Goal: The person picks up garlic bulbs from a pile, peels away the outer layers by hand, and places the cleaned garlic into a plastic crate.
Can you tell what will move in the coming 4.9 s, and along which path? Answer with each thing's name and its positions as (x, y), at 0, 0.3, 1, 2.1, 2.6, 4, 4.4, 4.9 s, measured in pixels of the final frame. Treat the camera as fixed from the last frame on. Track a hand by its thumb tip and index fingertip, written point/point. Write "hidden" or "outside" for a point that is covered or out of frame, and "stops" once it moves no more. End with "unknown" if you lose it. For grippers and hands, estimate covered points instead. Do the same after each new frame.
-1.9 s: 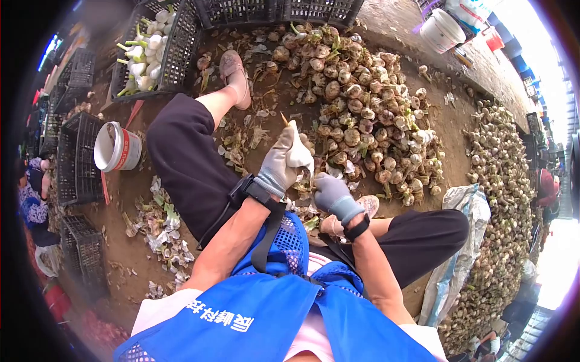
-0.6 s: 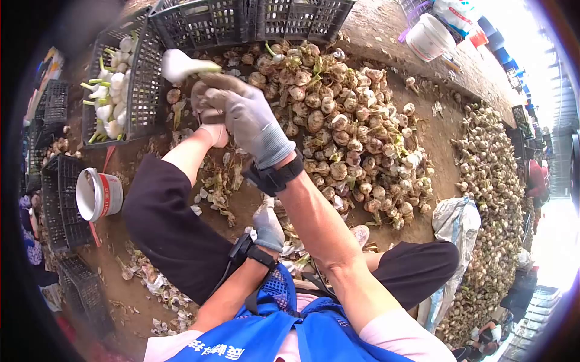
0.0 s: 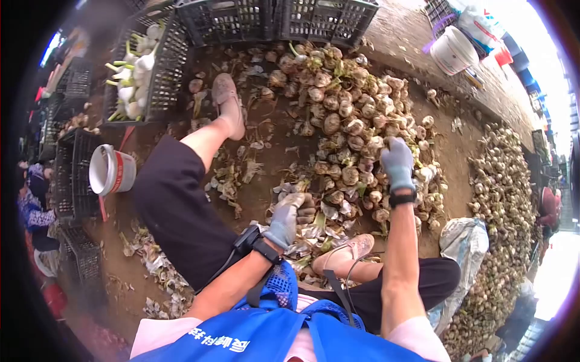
large garlic bulb: (391, 143) (324, 207) (319, 216) (310, 214) (312, 215) (304, 224) (309, 219) (312, 231)
left hand: (299, 194)/(309, 195) (314, 206)/(326, 191) (312, 224)/(318, 198) (304, 222)/(311, 196) (300, 215)/(319, 201) (289, 205)/(308, 206) (321, 226)/(313, 201) (303, 213)/(318, 211)
right hand: (383, 149)/(382, 147) (351, 206)/(347, 188) (344, 211)/(340, 202) (333, 212)/(327, 203) (336, 221)/(327, 211) (323, 237)/(315, 229) (319, 238)/(312, 230) (335, 257)/(331, 250)

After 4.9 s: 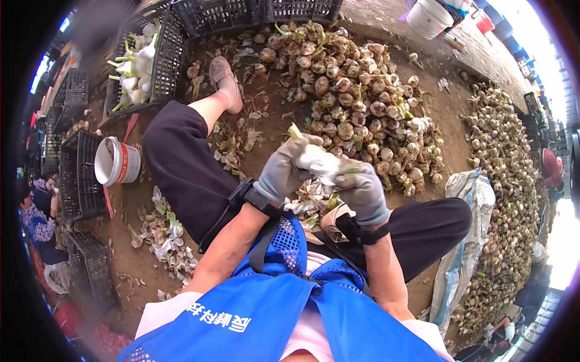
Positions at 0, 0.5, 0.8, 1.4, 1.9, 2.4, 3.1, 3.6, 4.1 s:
large garlic bulb: (312, 157) (307, 157) (305, 155) (303, 150) (293, 150) (292, 127) hidden hidden hidden
garlic bulb with green stalk: hidden hidden hidden hidden hidden hidden (360, 103) (309, 138) (310, 147)
left hand: (301, 141)/(315, 141) (304, 144)/(317, 137) (302, 141)/(307, 138) (283, 132)/(301, 129) (282, 131)/(299, 132) (276, 147)/(279, 145) (299, 147)/(306, 148) (302, 135)/(309, 131) (304, 144)/(307, 137)
right hand: (338, 182)/(332, 173) (324, 152)/(322, 150) (323, 155)/(317, 151) (324, 169)/(319, 160) (317, 164)/(314, 143) (289, 130)/(285, 124) (354, 106)/(364, 96) (323, 133)/(321, 126) (329, 148)/(320, 142)

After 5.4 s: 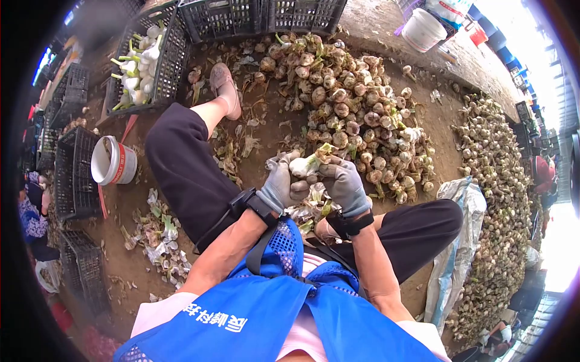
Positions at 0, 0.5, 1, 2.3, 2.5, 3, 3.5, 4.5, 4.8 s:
garlic bulb with green stalk: (302, 167) (313, 171) (304, 164) (299, 159) (295, 147) (294, 151) (289, 151) hidden hidden
left hand: (296, 153)/(311, 164) (308, 158)/(315, 157) (297, 150)/(306, 153) (287, 143)/(297, 143) (278, 141)/(287, 140) (283, 142)/(286, 144) (280, 143)/(282, 146) (296, 149)/(301, 156) (295, 148)/(304, 153)
right hand: (323, 168)/(315, 161) (335, 166)/(328, 157) (336, 154)/(335, 149) (311, 179)/(306, 179) (314, 181)/(315, 179) (297, 164)/(306, 159) (315, 177)/(318, 169) (343, 125)/(347, 113) (344, 126)/(344, 117)

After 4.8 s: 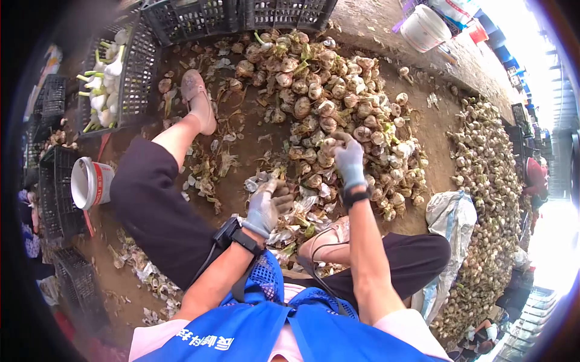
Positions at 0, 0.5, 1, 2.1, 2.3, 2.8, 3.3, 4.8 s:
purplish garlic bulb: (330, 147) (290, 201) (284, 211) (286, 207) (282, 205) (285, 213) (274, 206) (234, 144)
left hand: (273, 180)/(284, 183) (281, 197)/(292, 182) (282, 207)/(287, 188) (273, 195)/(282, 189) (267, 182)/(277, 186) (280, 199)/(286, 196) (258, 188)/(278, 188) (241, 180)/(250, 182)
right hand: (330, 147)/(331, 135) (314, 193)/(305, 189) (305, 204)/(298, 204) (303, 215)/(294, 209) (300, 217)/(291, 210) (317, 202)/(308, 200) (292, 221)/(297, 194) (233, 157)/(225, 148)

